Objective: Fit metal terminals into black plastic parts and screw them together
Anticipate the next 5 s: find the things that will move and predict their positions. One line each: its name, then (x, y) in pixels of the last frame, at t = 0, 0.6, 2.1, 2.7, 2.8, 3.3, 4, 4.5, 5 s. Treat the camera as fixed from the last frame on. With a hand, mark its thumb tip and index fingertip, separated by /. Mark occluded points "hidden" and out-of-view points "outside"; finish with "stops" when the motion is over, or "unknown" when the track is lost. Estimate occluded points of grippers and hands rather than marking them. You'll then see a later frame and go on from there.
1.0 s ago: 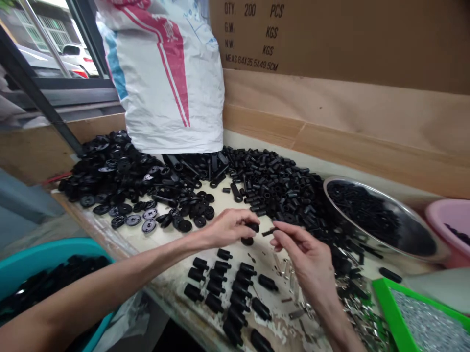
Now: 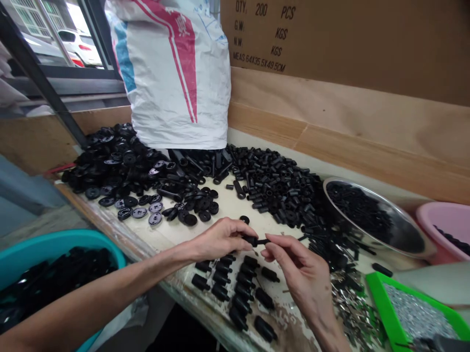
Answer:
black plastic sleeve: (250, 240) (247, 242) (244, 249) (215, 230) (212, 235) (208, 250) (209, 243) hidden hidden
black plastic sleeve: hidden hidden hidden hidden hidden hidden (234, 184) (243, 231) (251, 251)
thin black terminal insert: (262, 242) (255, 245) hidden (223, 234) (219, 240) (214, 251) (215, 245) hidden hidden
thin black terminal insert: hidden hidden hidden hidden hidden hidden hidden (298, 235) (261, 250)
left hand: (253, 247)/(261, 241) (251, 250)/(259, 244) (236, 248)/(250, 243) (215, 233)/(221, 230) (212, 238)/(217, 236) (216, 237)/(216, 244) (235, 188)/(239, 185) (247, 236)/(251, 228) (256, 256)/(262, 248)
right hand: (269, 244)/(265, 237) (260, 247)/(257, 252) (250, 244)/(254, 261) (253, 228)/(245, 232) (260, 232)/(253, 234) (283, 241)/(278, 243) (313, 248)/(306, 248) (301, 233)/(296, 232) (267, 251)/(264, 249)

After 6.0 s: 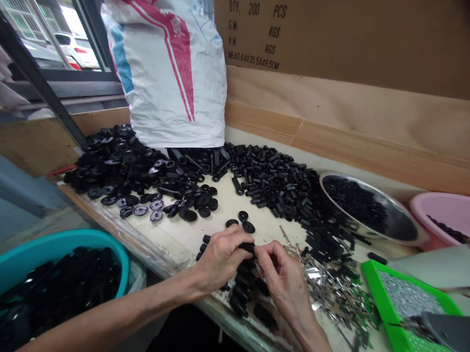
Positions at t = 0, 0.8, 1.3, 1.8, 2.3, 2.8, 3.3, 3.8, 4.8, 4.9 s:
left hand: (247, 250)/(259, 245) (249, 248)/(258, 245) (244, 249)/(257, 249) (242, 248)/(250, 249) (243, 247)/(250, 241) (240, 244)/(250, 244) (241, 247)/(251, 245) (244, 251)/(251, 244) (247, 250)/(255, 245) (249, 250)/(258, 246)
right hand: (259, 247)/(258, 260) (259, 246)/(261, 264) (256, 246)/(260, 266) (254, 246)/(257, 263) (253, 245)/(254, 259) (251, 241)/(254, 262) (252, 242)/(254, 260) stops

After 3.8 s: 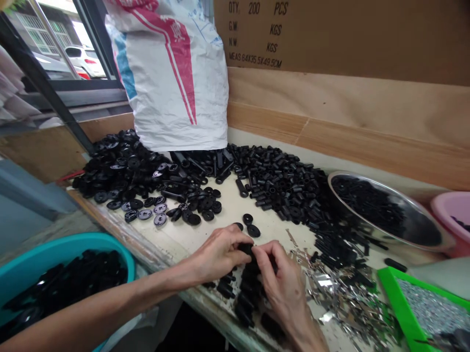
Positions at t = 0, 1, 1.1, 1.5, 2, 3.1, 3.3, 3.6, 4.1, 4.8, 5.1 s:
black plastic sleeve: (245, 249) (250, 252) (250, 250) (249, 252) (235, 227) (217, 234) stops
black plastic sleeve: hidden hidden hidden hidden hidden hidden hidden hidden (253, 207) (252, 242) (262, 228)
thin black terminal insert: hidden hidden hidden hidden (241, 230) (224, 239) (224, 239) (224, 239) (224, 239) hidden hidden
thin black terminal insert: hidden hidden hidden hidden hidden hidden hidden hidden (308, 227) (263, 241) (274, 229)
left hand: (249, 257)/(256, 250) (252, 256)/(261, 251) (254, 256)/(264, 252) (249, 258)/(259, 255) (235, 233)/(239, 228) (261, 203)/(263, 202) (266, 205)/(269, 202) (266, 204)/(264, 200) (257, 211)/(259, 206) (256, 252)/(262, 243) (267, 237)/(269, 229)
right hand: (258, 249)/(259, 262) (261, 250)/(268, 271) (261, 251)/(268, 270) (260, 251)/(262, 268) (262, 235)/(256, 250) (324, 236)/(317, 234) (319, 227)/(317, 219) (309, 223)/(310, 220) (312, 228)/(310, 226) (275, 247)/(268, 248) (281, 235)/(274, 234)

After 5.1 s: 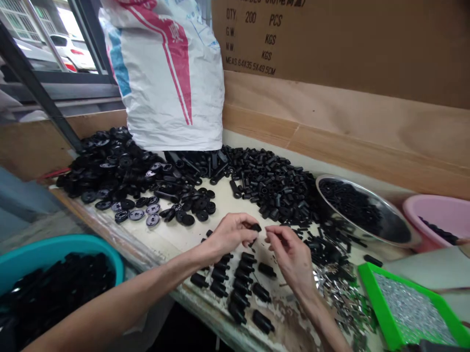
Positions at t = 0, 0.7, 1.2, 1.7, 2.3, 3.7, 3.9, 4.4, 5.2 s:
black plastic sleeve: (254, 228) (244, 231) (247, 241) (248, 244) (249, 242) (250, 251) (252, 249) (247, 249) (232, 230)
thin black terminal insert: (266, 229) (262, 232) (260, 240) (257, 244) hidden hidden hidden hidden hidden
left hand: (259, 237)/(261, 229) (250, 238)/(251, 229) (251, 249)/(256, 242) (252, 251)/(258, 245) (252, 250)/(256, 243) (250, 254)/(257, 252) (248, 250)/(261, 248) (244, 250)/(256, 250) (230, 231)/(240, 226)
right hand: (272, 234)/(266, 234) (268, 238)/(260, 230) (267, 242)/(265, 238) (263, 248)/(257, 248) (261, 242)/(261, 254) (260, 248)/(266, 266) (261, 247)/(268, 267) (255, 246)/(264, 266) (240, 225)/(239, 243)

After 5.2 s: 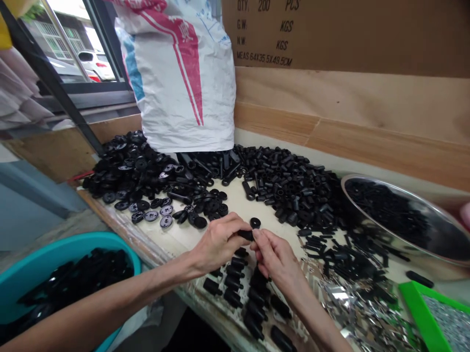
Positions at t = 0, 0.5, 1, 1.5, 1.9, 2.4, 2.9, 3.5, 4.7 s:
black plastic sleeve: (246, 235) (245, 247) (242, 252) (242, 254) (244, 257) (248, 260) (249, 254) (244, 256) (244, 253)
left hand: (244, 235)/(255, 231) (251, 248)/(252, 243) (246, 259)/(250, 250) (244, 262)/(253, 254) (250, 265)/(256, 256) (244, 260)/(258, 259) (249, 259)/(257, 252) (249, 263)/(254, 258) (247, 261)/(255, 257)
right hand: (255, 230)/(254, 250) (255, 249)/(250, 246) (252, 253)/(253, 260) (252, 251)/(253, 267) (257, 258)/(254, 266) (256, 258)/(260, 277) (258, 255)/(259, 270) (254, 254)/(255, 266) (253, 252)/(257, 269)

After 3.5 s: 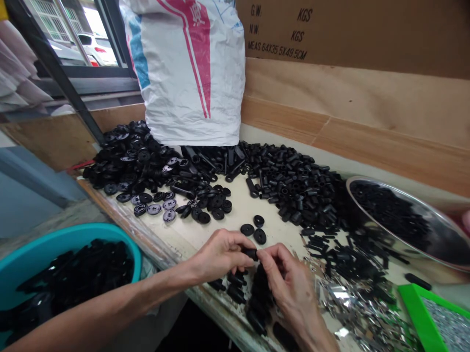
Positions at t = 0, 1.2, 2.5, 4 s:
black plastic sleeve: (250, 253) (250, 251) (232, 227) hidden
left hand: (256, 261)/(260, 256) (253, 259)/(261, 255) (233, 231)/(239, 230) (258, 244)/(269, 240)
right hand: (261, 252)/(261, 264) (260, 251)/(262, 267) (325, 238)/(318, 239) (271, 243)/(269, 255)

